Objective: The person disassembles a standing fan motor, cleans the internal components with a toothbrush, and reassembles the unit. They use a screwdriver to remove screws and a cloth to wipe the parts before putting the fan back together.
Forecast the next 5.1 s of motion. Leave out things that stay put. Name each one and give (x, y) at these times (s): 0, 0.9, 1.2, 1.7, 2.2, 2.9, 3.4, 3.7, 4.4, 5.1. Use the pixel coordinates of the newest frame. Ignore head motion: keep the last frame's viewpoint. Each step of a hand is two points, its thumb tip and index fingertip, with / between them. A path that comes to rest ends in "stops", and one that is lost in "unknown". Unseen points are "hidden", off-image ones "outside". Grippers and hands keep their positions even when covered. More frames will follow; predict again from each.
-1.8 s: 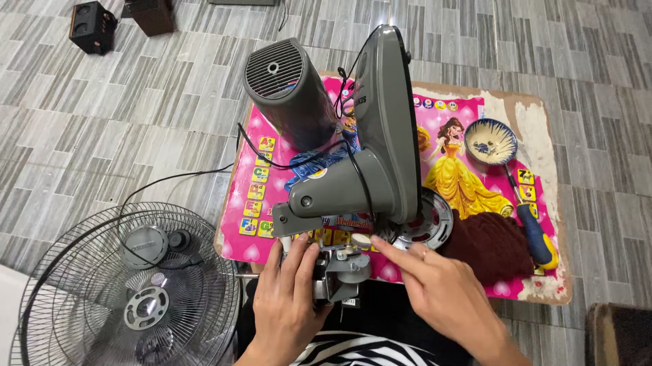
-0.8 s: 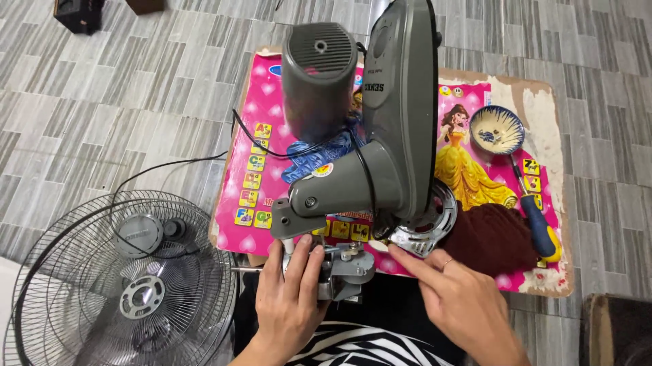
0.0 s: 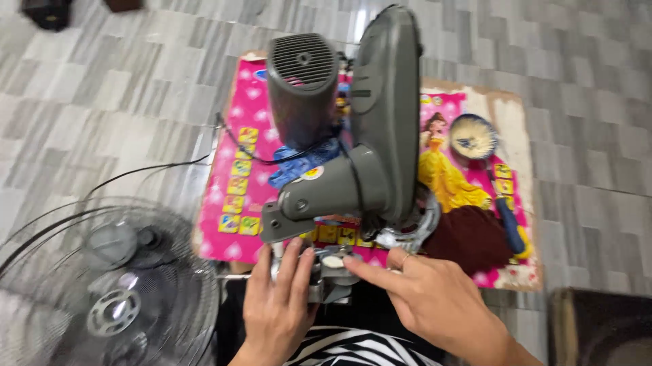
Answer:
grey fan body with exposed motor: (344, 183) (325, 165) (326, 160) (333, 158) (333, 152) (333, 152) (333, 152) (333, 152) (333, 152) (332, 158)
white toothbrush: (344, 264) (335, 231) (354, 234) (410, 251) (476, 243) (486, 252) (505, 246) (478, 246) (423, 259) (383, 259)
maroon cloth: (471, 239) (471, 239) (471, 239) (471, 239) (479, 223) (480, 223) (472, 225) (479, 224) (472, 234) (472, 234)
left hand: (310, 284)/(309, 249) (325, 272)/(286, 207) (328, 274)/(278, 209) (352, 285)/(311, 234) (466, 271)/(477, 237) (459, 257)/(470, 238) (459, 258)/(465, 244) (460, 256)/(467, 242) (369, 297)/(321, 246) (321, 260)/(294, 204)
right hand: (393, 290)/(348, 261) (371, 261)/(342, 231) (398, 266)/(361, 233) (420, 256)/(402, 225) (486, 282)/(482, 249) (503, 293)/(495, 254) (514, 274)/(504, 237) (494, 286)/(488, 253) (430, 296)/(431, 264) (396, 295)/(386, 267)

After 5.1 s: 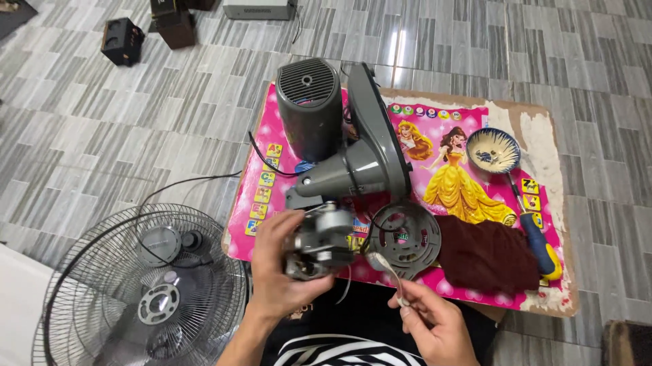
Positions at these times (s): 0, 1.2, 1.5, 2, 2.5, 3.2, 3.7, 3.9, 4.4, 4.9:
grey fan body with exposed motor: (344, 175) (384, 204) (375, 202) (369, 186) (358, 177) (353, 178) (361, 186) (352, 187) (348, 186) (364, 195)
white toothbrush: (393, 277) (314, 252) (332, 269) (382, 268) (297, 223) (332, 242) (315, 233) (328, 241) (330, 240) (339, 241)
left hand: (327, 271)/(302, 216) (304, 273)/(289, 215) (295, 274)/(284, 213) (285, 265)/(279, 207) (285, 250)/(271, 199) (286, 251)/(272, 199) (297, 265)/(273, 205) (295, 263)/(276, 206) (293, 259)/(270, 207) (299, 263)/(279, 207)
right hand: (406, 315)/(397, 285) (348, 289)/(323, 249) (377, 304)/(351, 270) (425, 317)/(401, 281) (337, 271)/(309, 239) (358, 290)/(341, 256) (345, 283)/(327, 251) (360, 292)/(340, 259) (376, 287)/(345, 258) (380, 267)/(358, 244)

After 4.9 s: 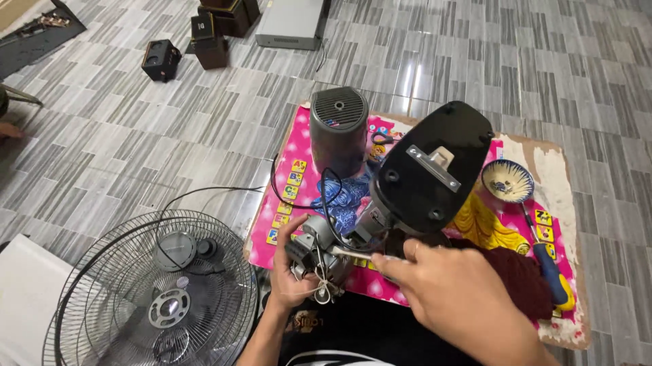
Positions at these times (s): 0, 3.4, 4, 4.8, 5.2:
grey fan body with exposed motor: (385, 213) (375, 217) (365, 210) (371, 225) (365, 227)
maroon cloth: (520, 280) (514, 266) (301, 290) (361, 313) (518, 300)
left hand: (320, 274)/(305, 218) (304, 284)/(290, 223) (298, 286)/(284, 223) (296, 298)/(284, 228) (302, 284)/(295, 220)
right hand: (401, 283)/(381, 259) (549, 268)/(524, 247) (297, 303)/(311, 296) (394, 301)/(393, 300) (555, 290)/(552, 276)

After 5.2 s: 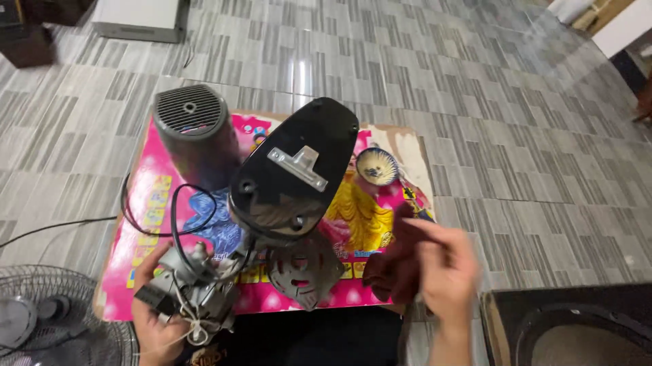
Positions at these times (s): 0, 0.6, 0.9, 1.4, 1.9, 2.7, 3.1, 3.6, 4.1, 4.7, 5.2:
grey fan body with exposed motor: (255, 232) (255, 214) (254, 211) (257, 215) (251, 225) (247, 221) (254, 223) (249, 215) (252, 218) (256, 217) (258, 222)
white toothbrush: hidden hidden hidden hidden hidden (349, 256) (234, 280) (197, 279) (198, 282) (179, 302) (185, 323)
maroon cloth: (399, 262) (378, 247) stops
blue and yellow screwdriver: (418, 206) (431, 216) (368, 295) (450, 242) (409, 226) (398, 216) stops
left hand: (189, 318)/(168, 245) (195, 298)/(166, 241) (195, 304)/(166, 242) (196, 308)/(167, 255) (195, 307)/(170, 247) (191, 316)/(166, 250) (194, 321)/(165, 253) (193, 309)/(165, 246) (193, 308)/(168, 248) (208, 314)/(167, 252) (205, 316)/(166, 249)
right hand: (422, 247)/(418, 235) (439, 229)/(443, 216) (370, 279)/(373, 257) (464, 265)/(469, 244) (409, 227)/(403, 213) (379, 272)/(376, 257) (257, 296)/(219, 278) (240, 287)/(222, 271) (257, 306)/(227, 284) (235, 316)/(207, 302) (253, 318)/(234, 318)

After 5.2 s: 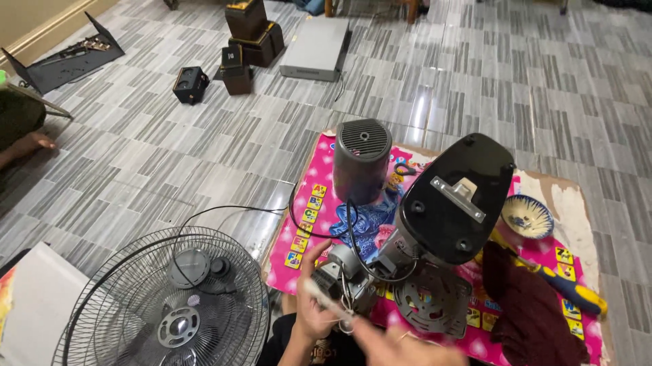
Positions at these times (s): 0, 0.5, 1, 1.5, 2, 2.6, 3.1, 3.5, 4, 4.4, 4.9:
grey fan body with exposed motor: (407, 242) (405, 239) (403, 235) (394, 232) (399, 231) (394, 230) (395, 227) (395, 232) stops
white toothbrush: (334, 307) (336, 295) (301, 349) (387, 310) (369, 275) (357, 279) (369, 279) (407, 257) (364, 271) (378, 287) (451, 312)
left hand: (347, 308)/(328, 241) (346, 301)/(326, 241) (340, 302)/(329, 241) (340, 292)/(324, 240) (334, 291)/(323, 241) (333, 292)/(322, 240) (338, 293)/(325, 239) (338, 295)/(326, 239) (337, 298)/(327, 240) (342, 306)/(329, 243) (338, 301)/(325, 243)
right hand: (390, 327)/(374, 320) (364, 345)/(349, 316) (367, 330)/(350, 308) (438, 356)/(419, 335) (394, 324)/(385, 294) (386, 316)/(374, 293) (396, 309)/(388, 292) (417, 295)/(413, 275) (386, 307)/(383, 285) (402, 329)/(396, 310) (473, 347)/(465, 351)

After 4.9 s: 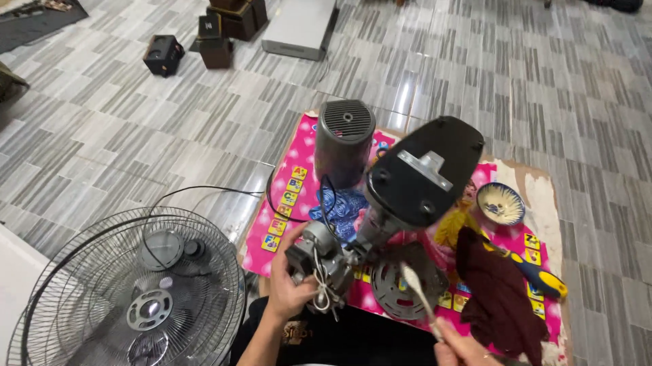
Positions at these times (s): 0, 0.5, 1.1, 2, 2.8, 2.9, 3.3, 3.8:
white toothbrush: (424, 301) (399, 293) (377, 267) hidden hidden hidden hidden hidden
maroon cloth: (499, 297) (499, 297) (499, 297) (489, 278) (344, 316) (348, 318) (358, 315) (342, 310)
left hand: (319, 286)/(308, 229) (314, 280)/(303, 233) (314, 283)/(305, 232) (314, 280)/(304, 232) (318, 284)/(306, 232) (323, 288)/(308, 231) (317, 282)/(310, 227) (309, 276)/(301, 221)
right hand: (442, 334)/(434, 338) (428, 337)/(424, 312) (403, 306)/(393, 282) (462, 270)/(471, 238) (332, 276)/(328, 258) (337, 281)/(332, 266) (382, 273)/(371, 266) (349, 269)/(345, 258)

